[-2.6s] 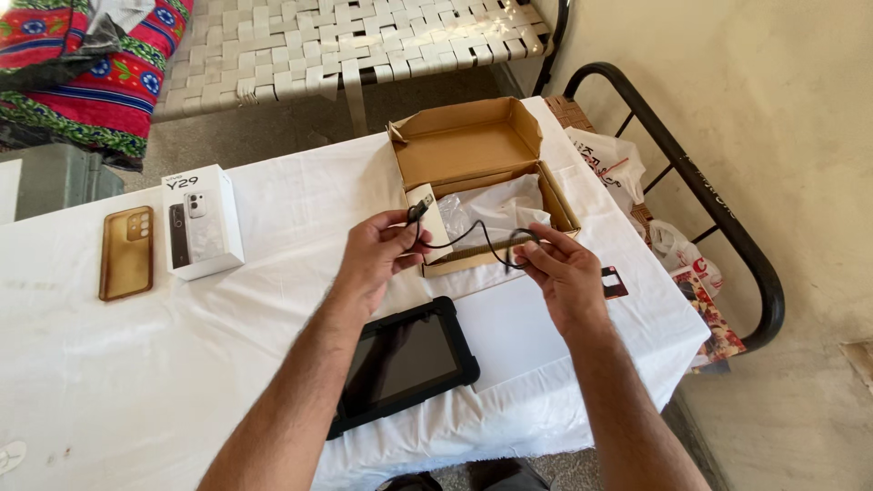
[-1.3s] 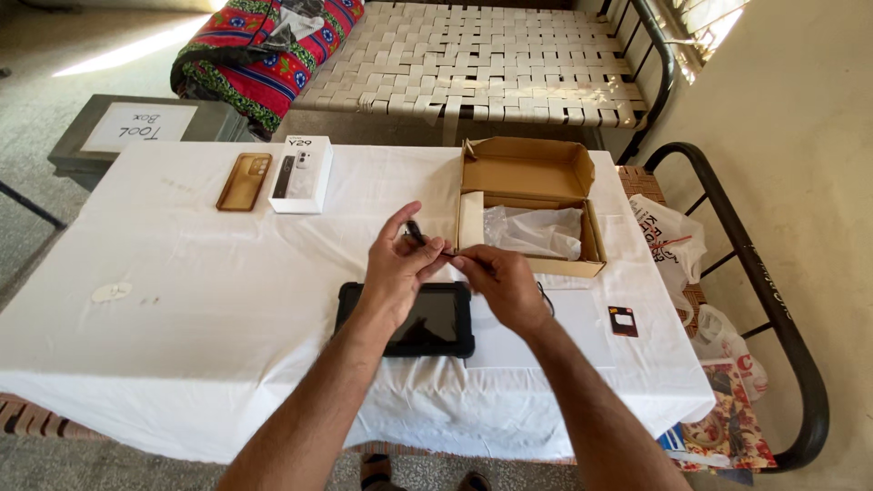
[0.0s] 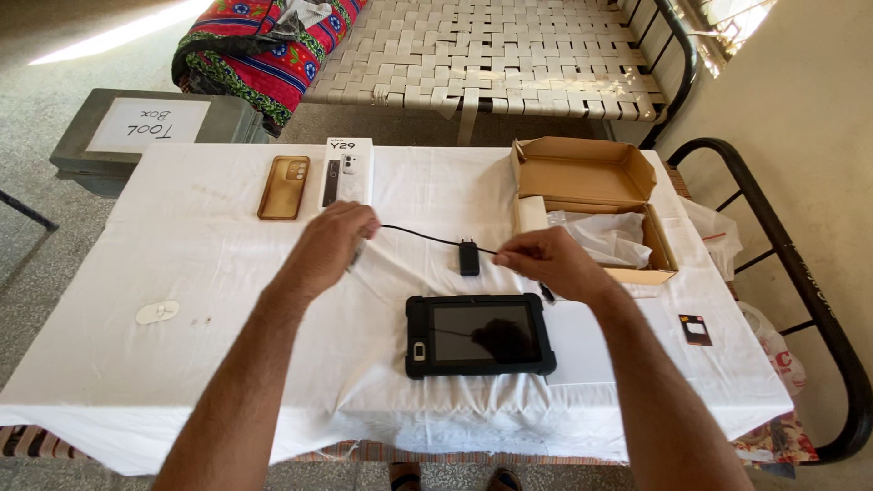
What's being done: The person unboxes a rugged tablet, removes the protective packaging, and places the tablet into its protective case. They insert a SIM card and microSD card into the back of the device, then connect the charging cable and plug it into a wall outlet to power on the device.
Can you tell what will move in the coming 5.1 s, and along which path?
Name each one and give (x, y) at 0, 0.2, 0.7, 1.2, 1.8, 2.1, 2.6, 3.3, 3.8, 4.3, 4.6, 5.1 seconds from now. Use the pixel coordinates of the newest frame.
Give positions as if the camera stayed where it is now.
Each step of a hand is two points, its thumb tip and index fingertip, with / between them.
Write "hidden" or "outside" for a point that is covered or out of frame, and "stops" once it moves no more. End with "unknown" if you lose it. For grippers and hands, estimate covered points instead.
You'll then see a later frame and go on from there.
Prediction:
black USB cable: (430, 237) (411, 239) (346, 262) (395, 243) (365, 257) (413, 219) (540, 283) (471, 252) (481, 251) (481, 254) (478, 256) (467, 249)
black power adapter: (469, 258) (469, 258) (469, 258) (469, 258) (469, 258) (469, 258) (469, 258) (458, 214) (475, 205) (480, 210) (479, 212) (453, 200)
left hand: (372, 229)/(376, 236) (298, 216)/(296, 230) (424, 248)/(427, 249) (314, 261)/(312, 253) (303, 258)/(308, 249) (385, 255)/(377, 246) (430, 223)/(433, 226) (459, 198)/(452, 193) (454, 178)/(478, 176) (456, 185)/(479, 179) (455, 183)/(478, 178) (454, 185)/(438, 175)
right hand: (503, 260)/(501, 261) (529, 269)/(532, 262) (484, 260)/(484, 248) (528, 283)/(518, 251) (420, 266)/(412, 252) (395, 256)/(395, 249) (635, 242)/(632, 253) (517, 234)/(517, 223) (519, 215)/(508, 201) (531, 225)/(518, 213) (529, 226)/(516, 214) (499, 226)/(506, 207)

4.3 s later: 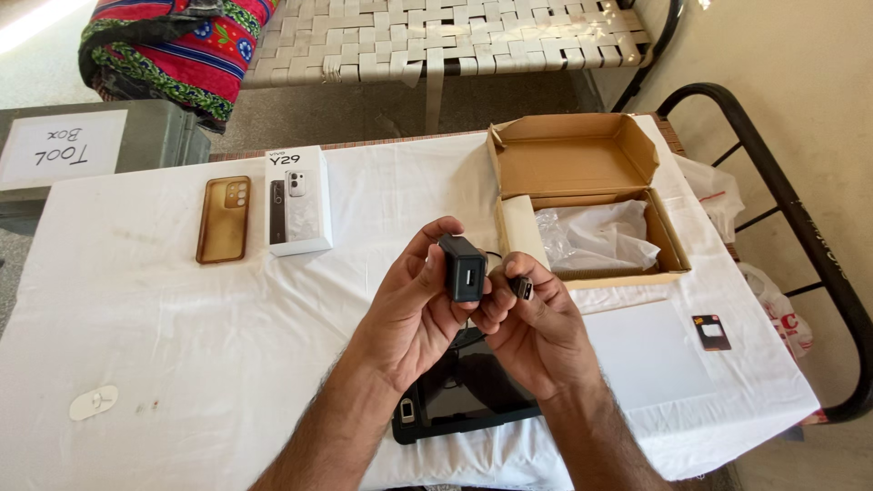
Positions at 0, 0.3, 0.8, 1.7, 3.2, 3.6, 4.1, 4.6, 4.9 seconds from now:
black rugged tablet: (461, 386) (461, 386) (461, 386) (461, 386) (482, 382) (471, 371) (511, 383) (491, 389) (495, 392)
black USB cable: (471, 334) (468, 342) (453, 326) (494, 315) (668, 348) (627, 323) (571, 386) (589, 406) (614, 413)
black power adapter: (462, 267) (461, 274) (426, 262) (581, 289) (610, 345) stops
left hand: (428, 250)/(456, 228) (426, 253)/(456, 230) (426, 256)/(404, 227) (455, 248)/(441, 255) (555, 439)/(550, 329) (543, 422)/(536, 313) (537, 462)/(511, 318) (521, 464)/(473, 328) (519, 467)/(485, 333)
right hand: (530, 292)/(512, 274) (529, 298)/(510, 279) (490, 293)/(496, 264) (620, 298)/(607, 278) (712, 298)/(700, 271) (694, 335)/(682, 306) (600, 369)/(592, 348) (564, 402)/(545, 393) (555, 400)/(539, 391)

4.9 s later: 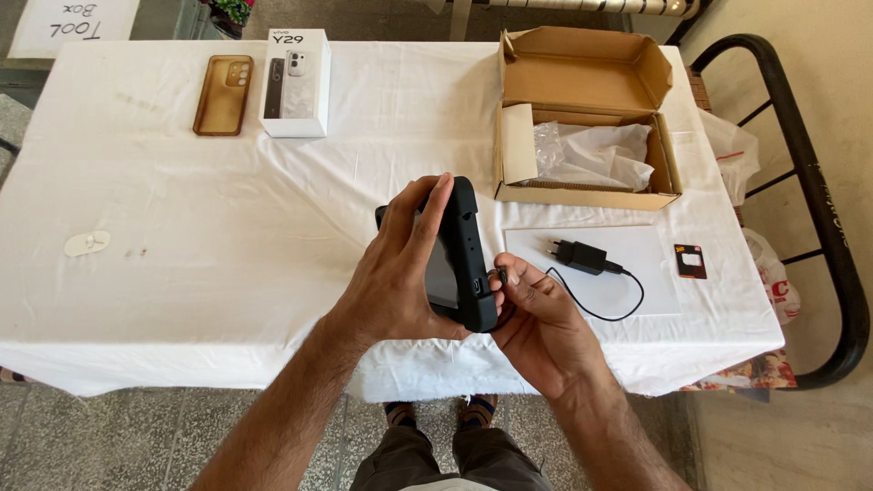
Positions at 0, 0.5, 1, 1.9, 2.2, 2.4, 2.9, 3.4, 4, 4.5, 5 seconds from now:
black rugged tablet: (456, 255) (449, 259) (464, 257) (480, 260) (480, 255) (462, 253) (381, 290) (73, 482) outside outside outside
black USB cable: (566, 289) (573, 285) (552, 284) (578, 338) (604, 336) (615, 312) (536, 277) (139, 441) outside outside outside
black power adapter: (582, 256) (582, 256) (582, 256) (582, 256) (582, 256) (582, 256) (552, 228) (116, 353) outside outside outside
left hand: (470, 330)/(447, 178) (472, 327)/(433, 182) (484, 318)/(461, 184) (486, 283)/(441, 174) (362, 204)/(403, 212) (350, 223)/(386, 219) (251, 347)/(287, 316) outside outside outside outside
right hand: (513, 274)/(500, 264) (513, 281)/(500, 275) (524, 304)/(529, 280) (549, 282)/(537, 250) (576, 276)/(557, 247) (620, 232)/(591, 225) (552, 248)/(552, 220) (133, 358)/(128, 329) outside outside outside

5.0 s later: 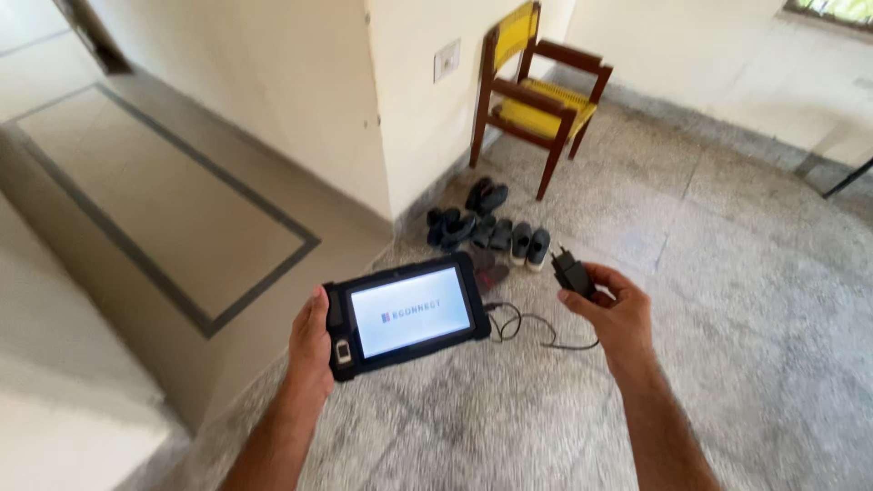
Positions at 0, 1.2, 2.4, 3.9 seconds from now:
black rugged tablet: (406, 315) (414, 202) (422, 197) (411, 194)
black USB cable: (535, 322) hidden hidden (431, 136)
black power adapter: (573, 274) (459, 122) (447, 112) (425, 96)
left hand: (317, 294)/(341, 297) (363, 187)/(376, 199) (372, 182)/(385, 197) (355, 180)/(370, 191)
right hand: (566, 300)/(580, 273) (460, 148)/(471, 138) (449, 142)/(460, 138) (457, 185)/(454, 159)

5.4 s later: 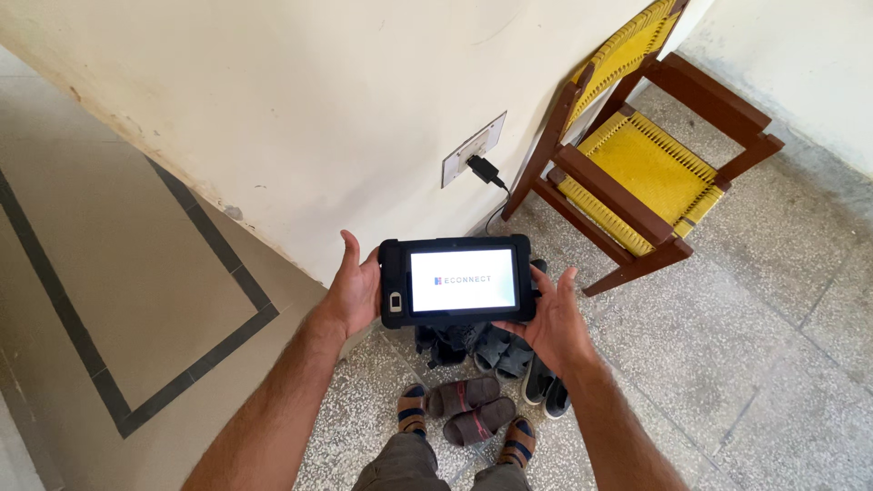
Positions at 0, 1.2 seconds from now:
black rugged tablet: (456, 281) (406, 276)
left hand: (341, 231)/(399, 243) (280, 228)/(358, 242)
right hand: (572, 268)/(522, 268) (513, 258)/(478, 262)

